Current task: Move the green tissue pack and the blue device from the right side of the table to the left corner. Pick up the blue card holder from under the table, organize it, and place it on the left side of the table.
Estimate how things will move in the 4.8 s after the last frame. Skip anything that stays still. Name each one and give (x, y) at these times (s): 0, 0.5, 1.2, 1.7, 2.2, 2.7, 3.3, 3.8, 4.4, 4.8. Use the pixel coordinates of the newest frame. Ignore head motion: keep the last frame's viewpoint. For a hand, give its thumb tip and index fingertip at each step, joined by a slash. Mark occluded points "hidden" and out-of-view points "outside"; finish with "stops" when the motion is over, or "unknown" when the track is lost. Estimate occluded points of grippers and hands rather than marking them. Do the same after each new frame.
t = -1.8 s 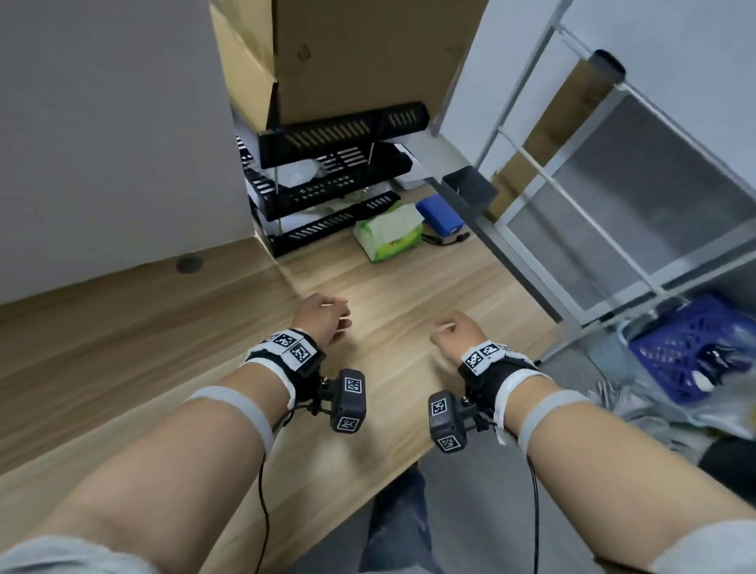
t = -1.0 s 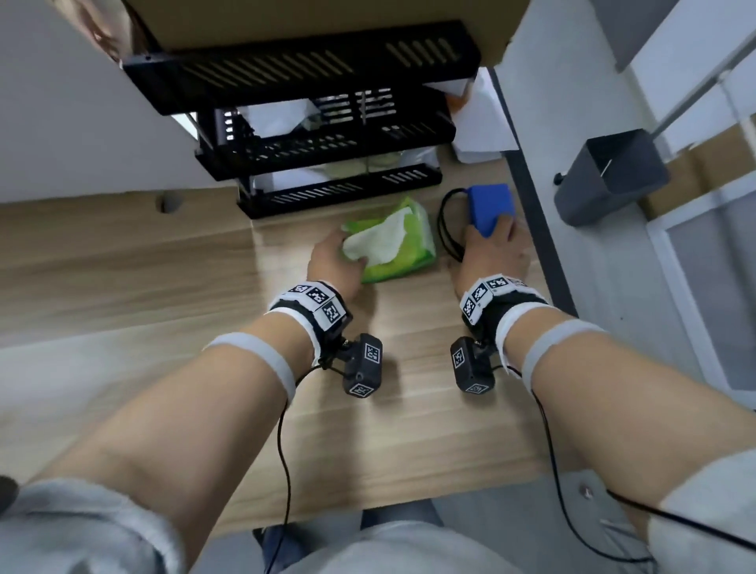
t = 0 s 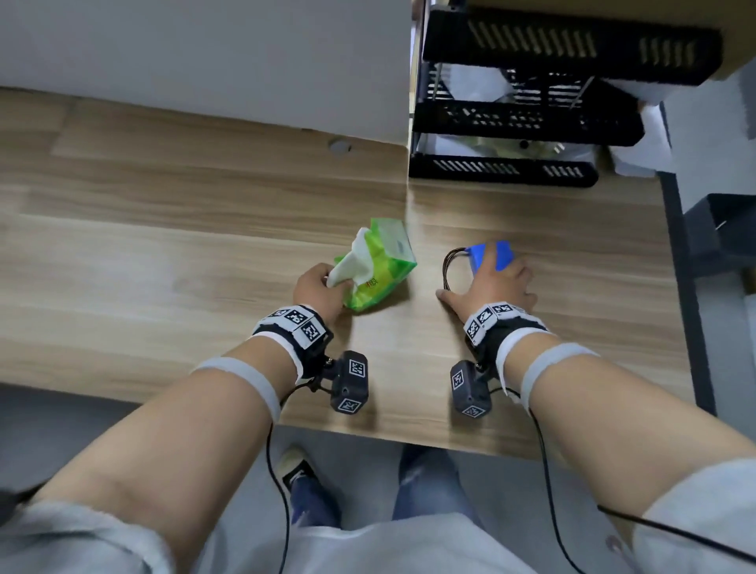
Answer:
green tissue pack: (377, 265) (262, 268) outside outside outside outside outside outside outside hidden
blue battery pack with black cable: (490, 258) (368, 280) outside outside outside outside outside outside outside hidden
left hand: (349, 282)/(344, 282) (234, 297)/(229, 298) outside outside outside outside outside outside outside outside
right hand: (438, 294)/(492, 247) (360, 317)/(374, 269) outside outside outside outside outside outside outside outside

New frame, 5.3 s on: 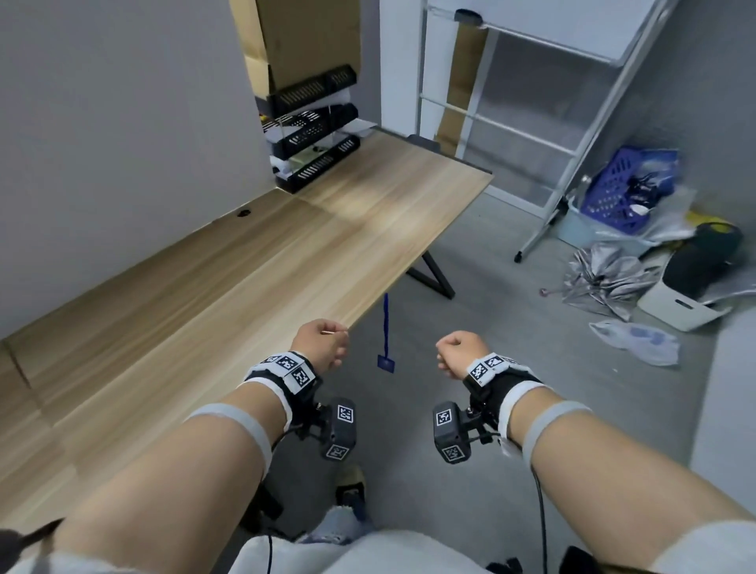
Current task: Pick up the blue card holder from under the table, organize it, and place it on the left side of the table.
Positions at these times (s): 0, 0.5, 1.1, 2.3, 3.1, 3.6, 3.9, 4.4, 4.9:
blue card holder with lanyard: (386, 363) (386, 363) hidden (419, 339) (506, 265) (478, 266) (490, 249) (509, 266) (476, 304)
left hand: (343, 340)/(345, 336) (356, 274)/(358, 274) (380, 297)/(387, 310) (416, 273)/(423, 286) (542, 164)/(547, 163) (556, 161)/(562, 162) (563, 146)/(571, 144) (573, 149)/(575, 152) (559, 204)/(553, 199)
right hand: (443, 348)/(435, 352) (419, 283)/(415, 286) (385, 298)/(384, 304) (424, 283)/(428, 288) (543, 169)/(539, 174) (594, 125)/(591, 135) (560, 138)/(554, 142) (555, 137)/(571, 138) (516, 152)/(533, 151)

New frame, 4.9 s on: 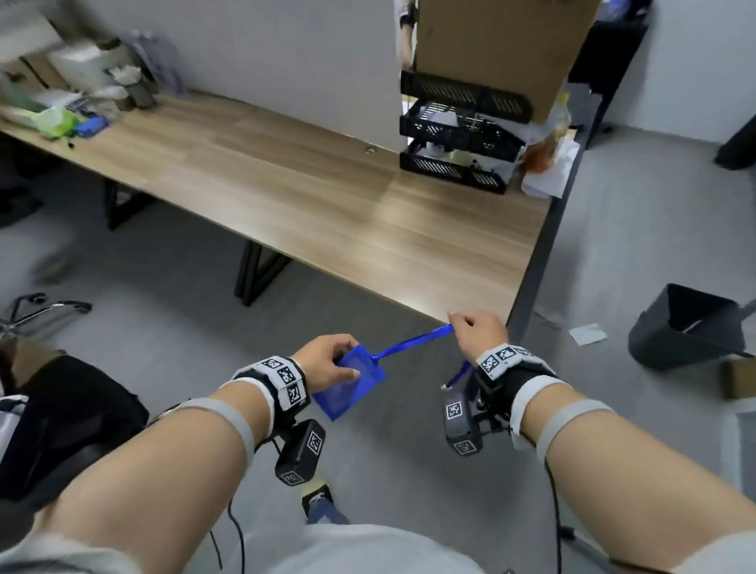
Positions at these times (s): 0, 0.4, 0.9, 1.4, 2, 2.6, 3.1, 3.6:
blue card holder with lanyard: (351, 382) (230, 302) (114, 234) (83, 210) (73, 185) (8, 136) outside outside
left hand: (355, 374)/(359, 363) (232, 276)/(237, 284) (101, 242)/(109, 240) (74, 214)/(80, 211) (65, 187)/(69, 183) (4, 140)/(10, 139) outside outside
right hand: (451, 312)/(465, 338) (245, 268)/(259, 288) (145, 213)/(135, 220) (100, 224)/(100, 227) (74, 169)/(84, 175) (33, 144)/(39, 156) outside outside

